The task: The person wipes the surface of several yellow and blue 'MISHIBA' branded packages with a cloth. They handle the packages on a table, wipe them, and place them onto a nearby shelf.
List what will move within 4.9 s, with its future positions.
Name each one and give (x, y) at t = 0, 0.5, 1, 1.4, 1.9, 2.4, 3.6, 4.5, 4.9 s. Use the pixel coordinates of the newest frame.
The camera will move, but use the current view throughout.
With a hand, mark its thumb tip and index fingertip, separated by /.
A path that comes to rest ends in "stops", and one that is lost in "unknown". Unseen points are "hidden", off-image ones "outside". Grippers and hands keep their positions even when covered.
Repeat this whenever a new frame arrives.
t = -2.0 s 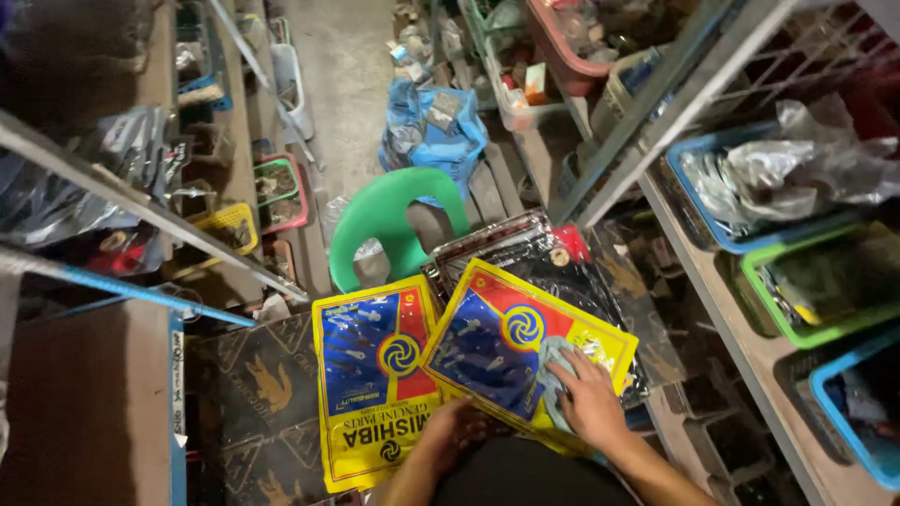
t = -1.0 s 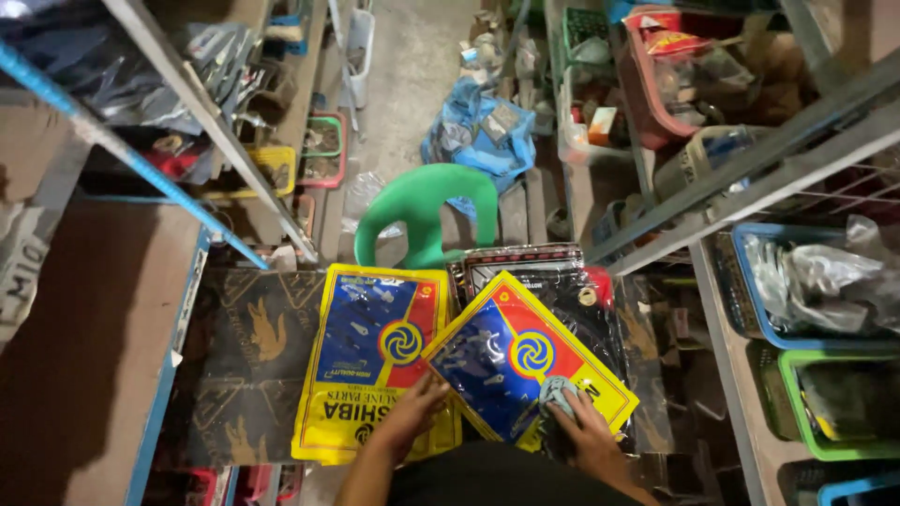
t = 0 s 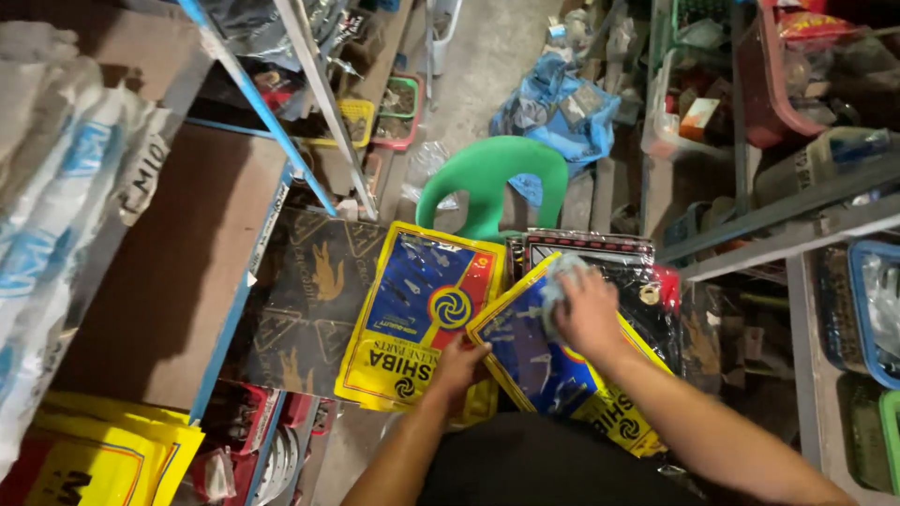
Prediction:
yellow and blue MISHIBA package: (570, 358) (593, 365) (547, 341) (577, 335) (580, 335) (603, 319) (562, 327) (549, 324) (545, 329)
light blue-grey cloth: (562, 288) (602, 354) (600, 316) (520, 319) (537, 304) (539, 286) (542, 261) (592, 266) (585, 297)
left hand: (506, 347)/(493, 339) (539, 330)/(516, 334) (474, 343)/(481, 344) (490, 353)/(490, 356) (491, 350)/(496, 350) (504, 346)/(505, 347) (479, 332)/(480, 326) (475, 325)/(477, 319) (471, 333)/(474, 323)
right hand: (557, 305)/(554, 277) (601, 377)/(602, 340) (600, 330)/(596, 300) (517, 334)/(510, 301) (529, 322)/(529, 294) (536, 311)/(527, 280) (528, 274)/(531, 250) (578, 284)/(590, 258) (577, 308)/(587, 282)

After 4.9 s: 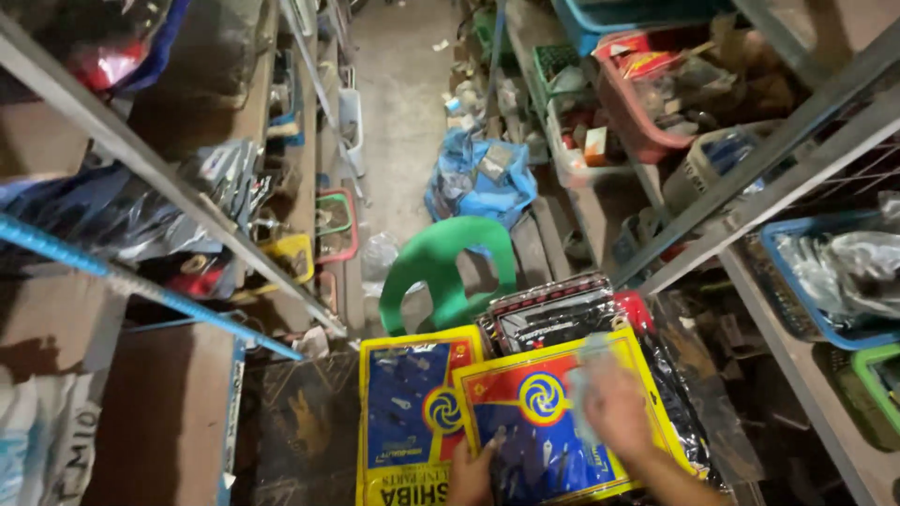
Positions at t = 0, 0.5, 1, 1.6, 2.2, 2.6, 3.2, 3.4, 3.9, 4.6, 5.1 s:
yellow and blue MISHIBA package: (565, 419) (563, 426) (568, 410) (592, 417) (599, 414) (594, 410) (591, 416) (589, 418) (592, 426) (589, 424) (580, 422)
light blue-grey cloth: (589, 377) (539, 436) (514, 429) (513, 417) (622, 366) (615, 437) (564, 463) (625, 398) (542, 430) (557, 412) (614, 376)
left hand: (494, 447)/(493, 433) (495, 456)/(494, 443) (490, 437)/(482, 434) (509, 479)/(483, 458) (516, 494)/(529, 442) (506, 485)/(526, 441) (495, 472)/(508, 444) (493, 474)/(506, 447) (489, 474)/(502, 451) stops
right hand: (586, 390)/(584, 361) (548, 471)/(528, 427) (519, 466)/(505, 431) (518, 455)/(504, 421) (610, 387)/(616, 350) (613, 466)/(614, 422) (562, 490)/(556, 454) (628, 418)/(625, 375) (549, 459)/(531, 420) (556, 440)/(547, 400) (611, 396)/(614, 357)

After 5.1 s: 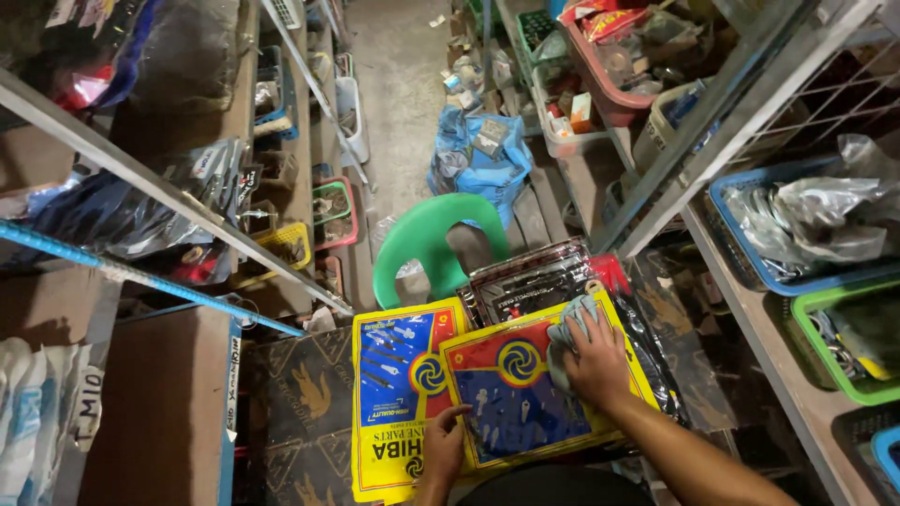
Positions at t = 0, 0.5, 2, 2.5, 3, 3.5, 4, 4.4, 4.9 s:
light blue-grey cloth: (570, 335) (568, 332) (568, 337) (569, 337) (569, 337) (570, 338) (548, 347) (555, 322) (574, 337)
left hand: (460, 428)/(469, 412) (458, 430)/(469, 413) (459, 431)/(471, 416) (459, 432)/(472, 415) (458, 430)/(471, 415) (458, 433)/(472, 417) (459, 437)/(472, 421) (467, 437)/(459, 411) (498, 432)/(487, 393)
right hand: (568, 353)/(569, 317) (566, 354)/(568, 318) (567, 359)/(568, 320) (569, 357)/(570, 320) (568, 357)/(571, 321) (569, 359)/(572, 322) (546, 366)/(535, 333) (551, 338)/(556, 300) (569, 355)/(574, 319)

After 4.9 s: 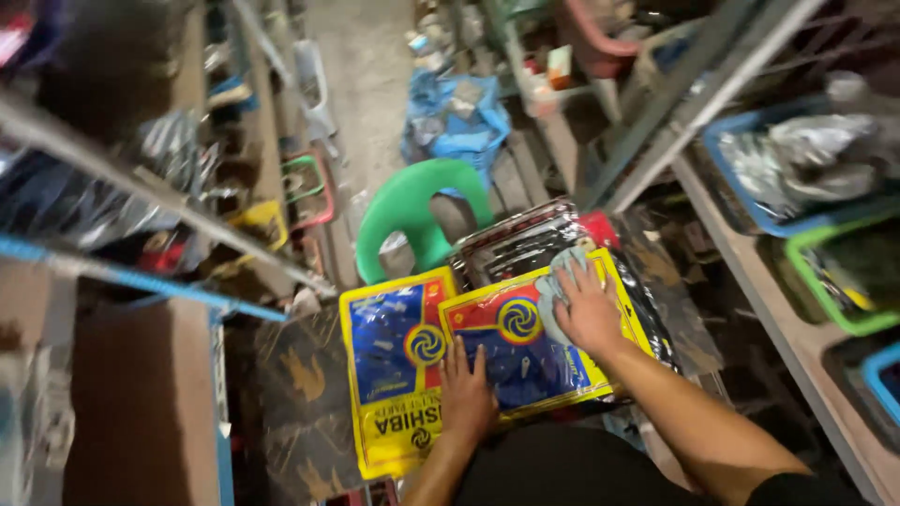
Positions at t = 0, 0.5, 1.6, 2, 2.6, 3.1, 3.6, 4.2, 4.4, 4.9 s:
yellow and blue MISHIBA package: (540, 335) (537, 342) (531, 345) (541, 343) (524, 353) (543, 341) (551, 340) (553, 336) (553, 337) (546, 333)
light blue-grey cloth: (560, 285) (579, 384) (564, 278) (547, 345) (550, 352) (524, 310) (531, 306) (515, 307) (568, 337) (534, 312)
left hand: (490, 383)/(477, 347) (540, 344)/(539, 308) (537, 382)/(520, 353) (569, 396)/(547, 339) (556, 384)/(548, 329) (534, 326)/(527, 295) (541, 314)/(506, 289) (539, 317)/(480, 303) (566, 362)/(546, 318) (541, 334)/(520, 297)
right hand: (556, 303)/(559, 267) (573, 401)/(582, 363) (569, 300)/(563, 262) (559, 365)/(553, 327) (556, 355)/(543, 346) (573, 340)/(564, 312) (578, 332)/(574, 305) (584, 326)/(580, 300) (585, 326)/(580, 300) (576, 328)/(574, 301)

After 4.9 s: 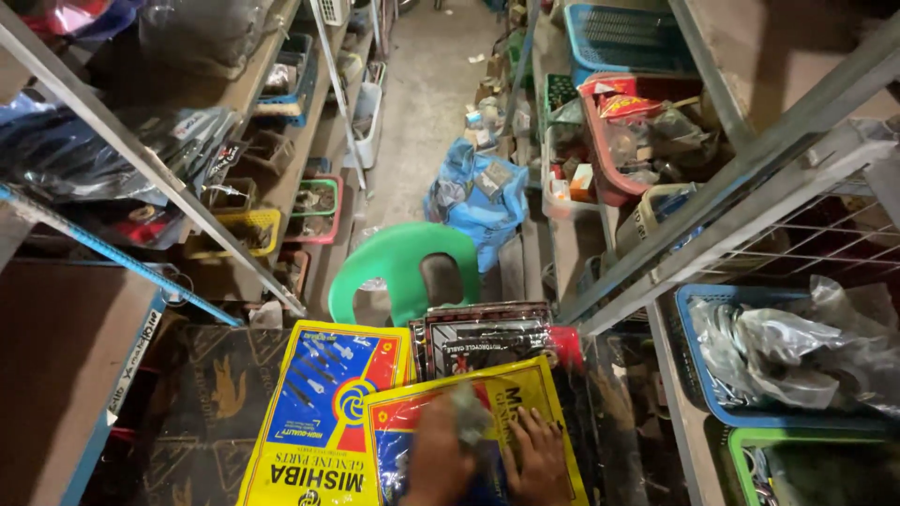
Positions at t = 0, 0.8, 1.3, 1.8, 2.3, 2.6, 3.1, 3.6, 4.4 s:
light blue-grey cloth: (468, 416) (473, 429) (436, 406) (450, 405) (459, 395) (509, 433) (504, 438) (506, 428) (461, 361)
left hand: (466, 442)/(461, 396) (463, 456)/(453, 404) (441, 422)/(418, 381) (445, 420)/(434, 379) (452, 415)/(446, 373) (505, 456)/(503, 417) (487, 463)/(497, 420) (483, 456)/(495, 413) (491, 407)/(473, 378)
right hand: (504, 450)/(512, 421) (505, 447)/(511, 418) (505, 448)/(512, 418) (511, 447)/(518, 422) (515, 450)/(521, 424) (526, 457)/(525, 422) (524, 445)/(521, 415) stops

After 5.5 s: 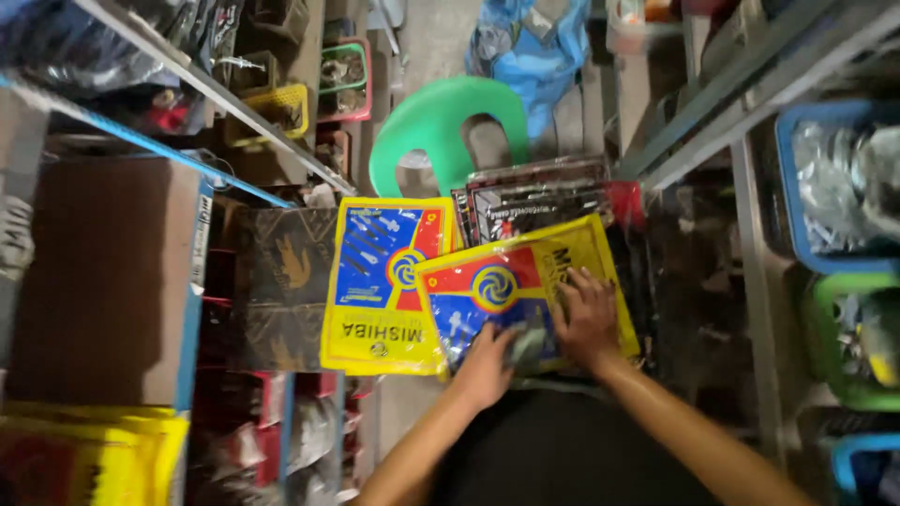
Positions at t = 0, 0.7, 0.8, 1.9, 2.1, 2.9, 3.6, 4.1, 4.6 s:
yellow and blue MISHIBA package: (523, 301) (492, 288) (501, 293) (483, 305) (444, 313) (223, 486) outside outside outside
light blue-grey cloth: (525, 346) (542, 268) (528, 271) (543, 359) (551, 379) outside hidden hidden hidden
left hand: (510, 373)/(518, 333) (429, 312)/(401, 289) (439, 310)/(416, 289) (429, 312)/(430, 301) (378, 318)/(382, 322) outside outside outside outside
right hand: (555, 302)/(559, 284) (558, 237)/(571, 207) (550, 225)/(565, 192) (560, 319)/(570, 294) (563, 327)/(580, 295) (309, 398)/(310, 397) outside outside (251, 482)/(229, 457)

